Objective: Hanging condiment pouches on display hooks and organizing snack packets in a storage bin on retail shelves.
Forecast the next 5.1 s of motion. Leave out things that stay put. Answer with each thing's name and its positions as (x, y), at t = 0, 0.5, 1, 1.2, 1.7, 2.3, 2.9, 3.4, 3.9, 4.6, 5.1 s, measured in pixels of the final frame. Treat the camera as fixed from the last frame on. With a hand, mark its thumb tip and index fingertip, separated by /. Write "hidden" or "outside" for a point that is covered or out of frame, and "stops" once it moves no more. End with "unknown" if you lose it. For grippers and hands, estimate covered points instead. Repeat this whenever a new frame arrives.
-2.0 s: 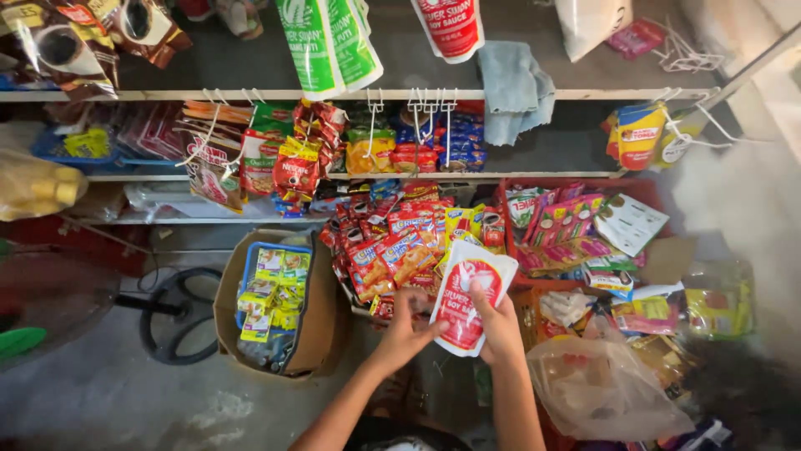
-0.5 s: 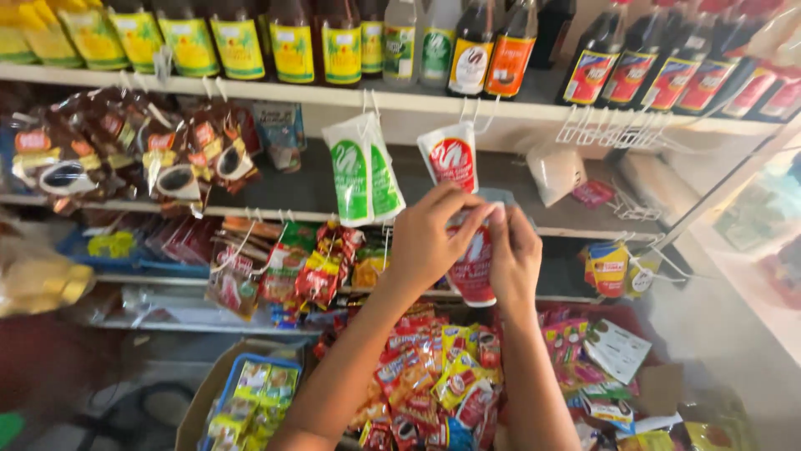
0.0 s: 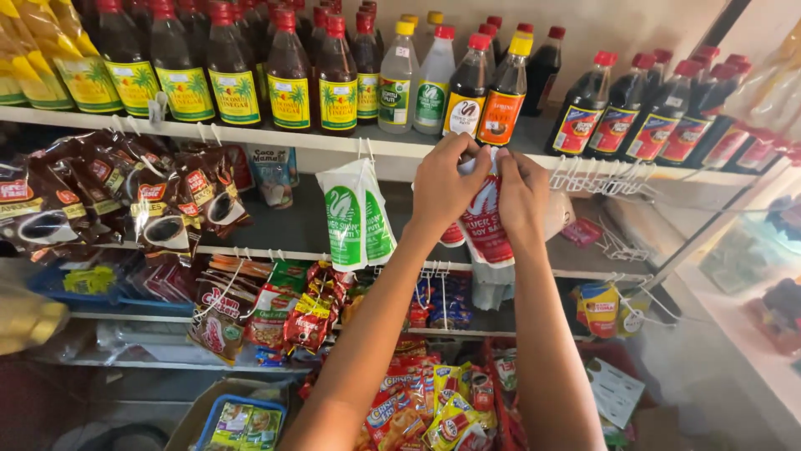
red and white soy sauce pouch: (486, 210) (489, 211) (464, 216) (459, 212) (459, 200) (451, 226) stops
red and white soy sauce pouch: hidden hidden hidden hidden hidden hidden (488, 422) (462, 446) (467, 438) (485, 440) (473, 398)
left hand: (489, 151)/(475, 155) (483, 156)/(467, 164) (460, 178)/(448, 182) (456, 174)/(443, 176) (447, 189)/(444, 169) (483, 304)/(492, 270) (481, 429)/(482, 407) outside (468, 449)/(461, 438) (474, 430)/(472, 415) (467, 385)/(457, 363)
right hand: (505, 151)/(492, 162) (497, 155)/(486, 173) (470, 182)/(461, 189) (466, 179)/(462, 192) (470, 185)/(471, 187) (493, 279)/(496, 267) (505, 432)/(505, 421) outside outside (512, 419)/(502, 413) (499, 373)/(489, 374)

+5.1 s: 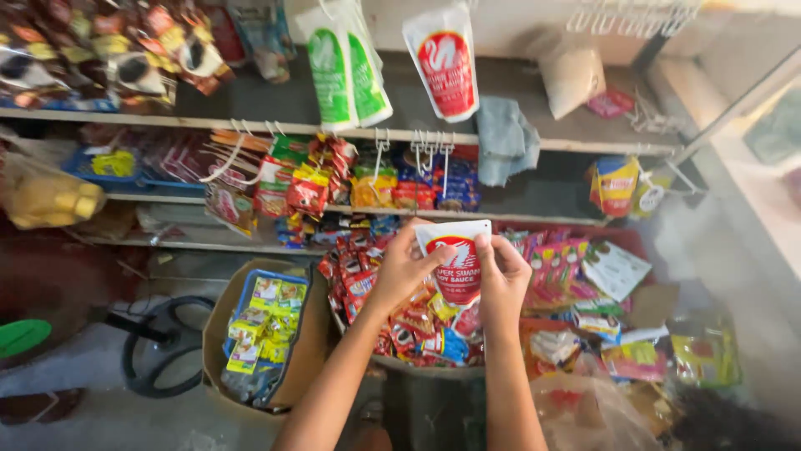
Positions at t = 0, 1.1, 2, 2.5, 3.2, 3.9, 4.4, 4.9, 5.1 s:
red and white soy sauce pouch: (456, 263) (462, 60) (468, 63) (468, 64) (473, 61) (475, 73) (470, 81) (456, 103) (452, 99)
left hand: (450, 251)/(442, 233) outside/(432, 19) outside/(435, 21) outside/(432, 21) outside outside outside (449, 34)/(446, 30) (444, 31)/(441, 26)
right hand: (482, 240)/(473, 242) outside/(472, 3) outside outside outside outside/(479, 11) outside/(477, 16) (461, 33)/(460, 57) (457, 34)/(456, 56)

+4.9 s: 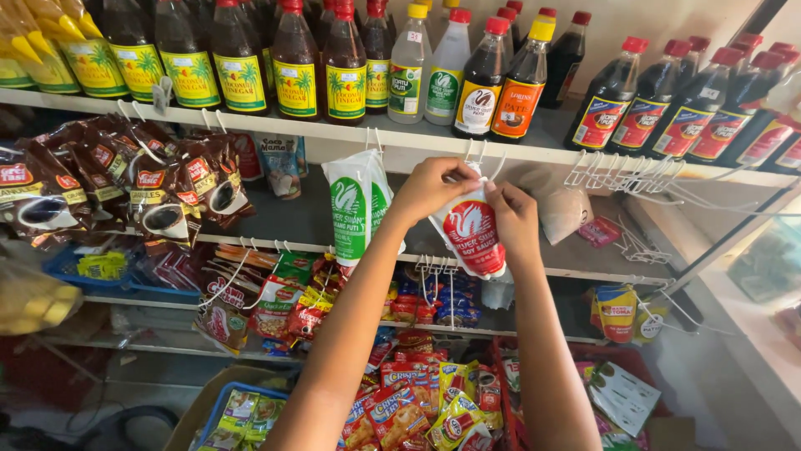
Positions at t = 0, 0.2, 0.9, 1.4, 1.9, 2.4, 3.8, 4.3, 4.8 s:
red and white soy sauce pouch: (473, 229) (468, 223) (465, 214) (468, 231) stops
red and white soy sauce pouch: hidden hidden (476, 440) (476, 440) (476, 440) (467, 436) outside outside outside
left hand: (478, 186)/(474, 180) (472, 181)/(469, 175) (457, 198)/(458, 171) (493, 334)/(503, 299) (470, 423)/(474, 405) outside/(452, 436) outside outside outside
right hand: (489, 186)/(487, 205) (483, 183)/(481, 200) (482, 196)/(491, 192) (503, 309)/(511, 292) (498, 431)/(501, 418) outside outside/(491, 436) outside outside

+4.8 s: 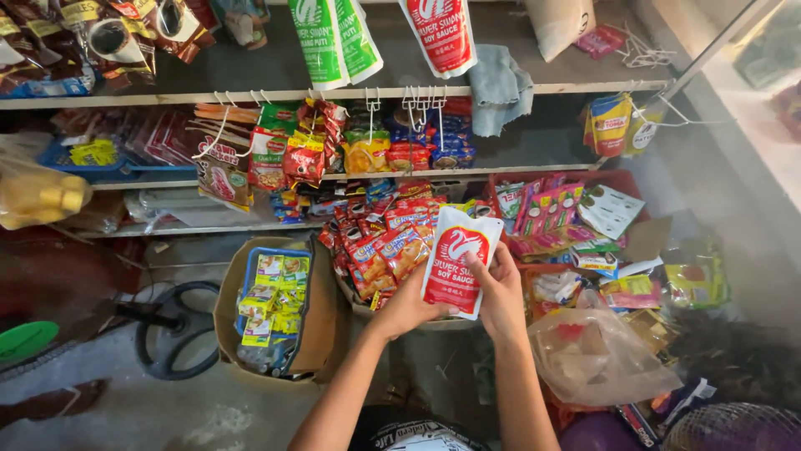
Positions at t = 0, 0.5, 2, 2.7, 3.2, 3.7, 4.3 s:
red and white soy sauce pouch: (459, 263) (474, 273) outside (453, 14) (459, 18) (454, 4) (436, 54)
left hand: (457, 310)/(451, 263) (468, 292)/(450, 247) outside outside outside (455, 22)/outside (450, 163)/(446, 136)
right hand: (472, 255)/(476, 242) (506, 255)/(488, 247) outside outside outside (466, 20)/outside (460, 152)/(460, 134)

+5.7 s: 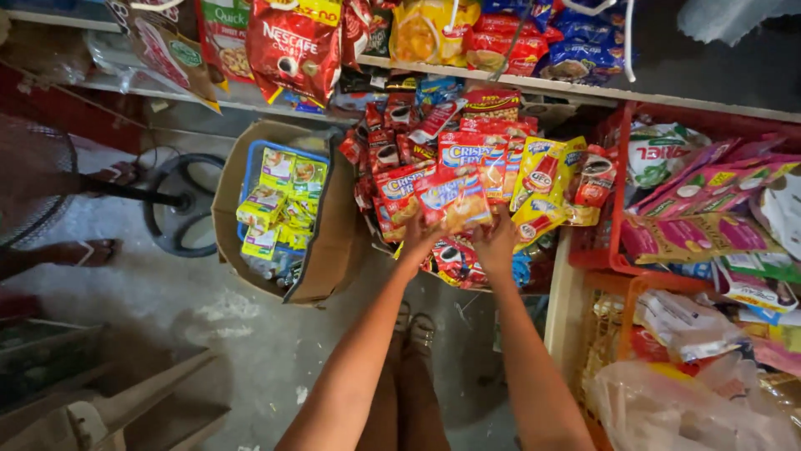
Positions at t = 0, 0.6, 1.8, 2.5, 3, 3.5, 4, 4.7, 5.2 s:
red Crispy Fry packet: (454, 204) (488, 253) hidden hidden hidden hidden hidden hidden hidden
left hand: (444, 225)/(423, 205) (458, 259)/(449, 223) unknown
right hand: (475, 225)/(498, 203) (518, 266)/(520, 253) unknown

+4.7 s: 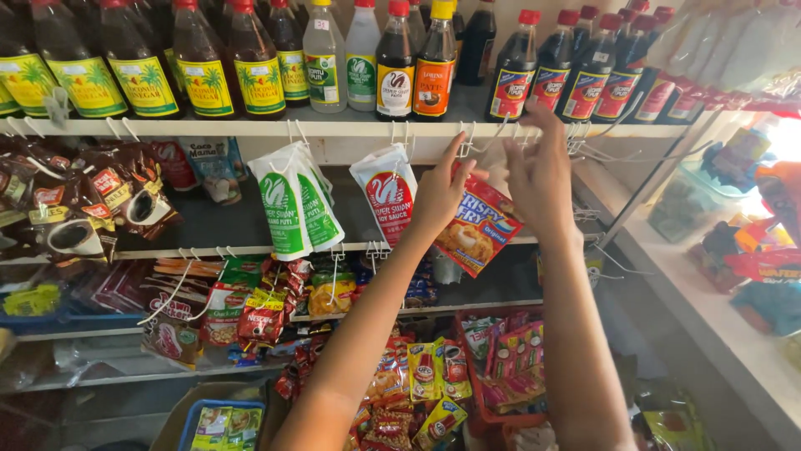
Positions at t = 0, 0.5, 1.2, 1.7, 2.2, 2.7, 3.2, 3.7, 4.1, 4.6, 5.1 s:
red and white soy sauce pouch: (388, 194) (388, 194) (388, 194) (388, 194) (388, 194) (394, 202) (390, 198) (384, 195) (368, 195) stops
red Crispy Fry packet: (477, 227) (496, 170) (492, 176) (470, 175) (460, 164) stops
left hand: (473, 162)/(467, 131) (491, 124)/(478, 104) (483, 131)/(477, 121) (446, 166)/(461, 140) (432, 198)/(430, 182) (405, 174)/(384, 141) (400, 170)/(395, 141) (391, 158)/(379, 143) (374, 159)/(362, 139) (377, 182)/(341, 136) (406, 274)/(409, 237)
right hand: (503, 149)/(520, 115) (525, 135)/(530, 129) (520, 142)/(506, 129) (493, 170)/(478, 142) (499, 177)/(504, 156) (400, 166)/(400, 150) (410, 165)/(408, 159) (401, 160)/(396, 153) (382, 158)/(379, 151) (377, 177)/(378, 151) (413, 252)/(412, 225)

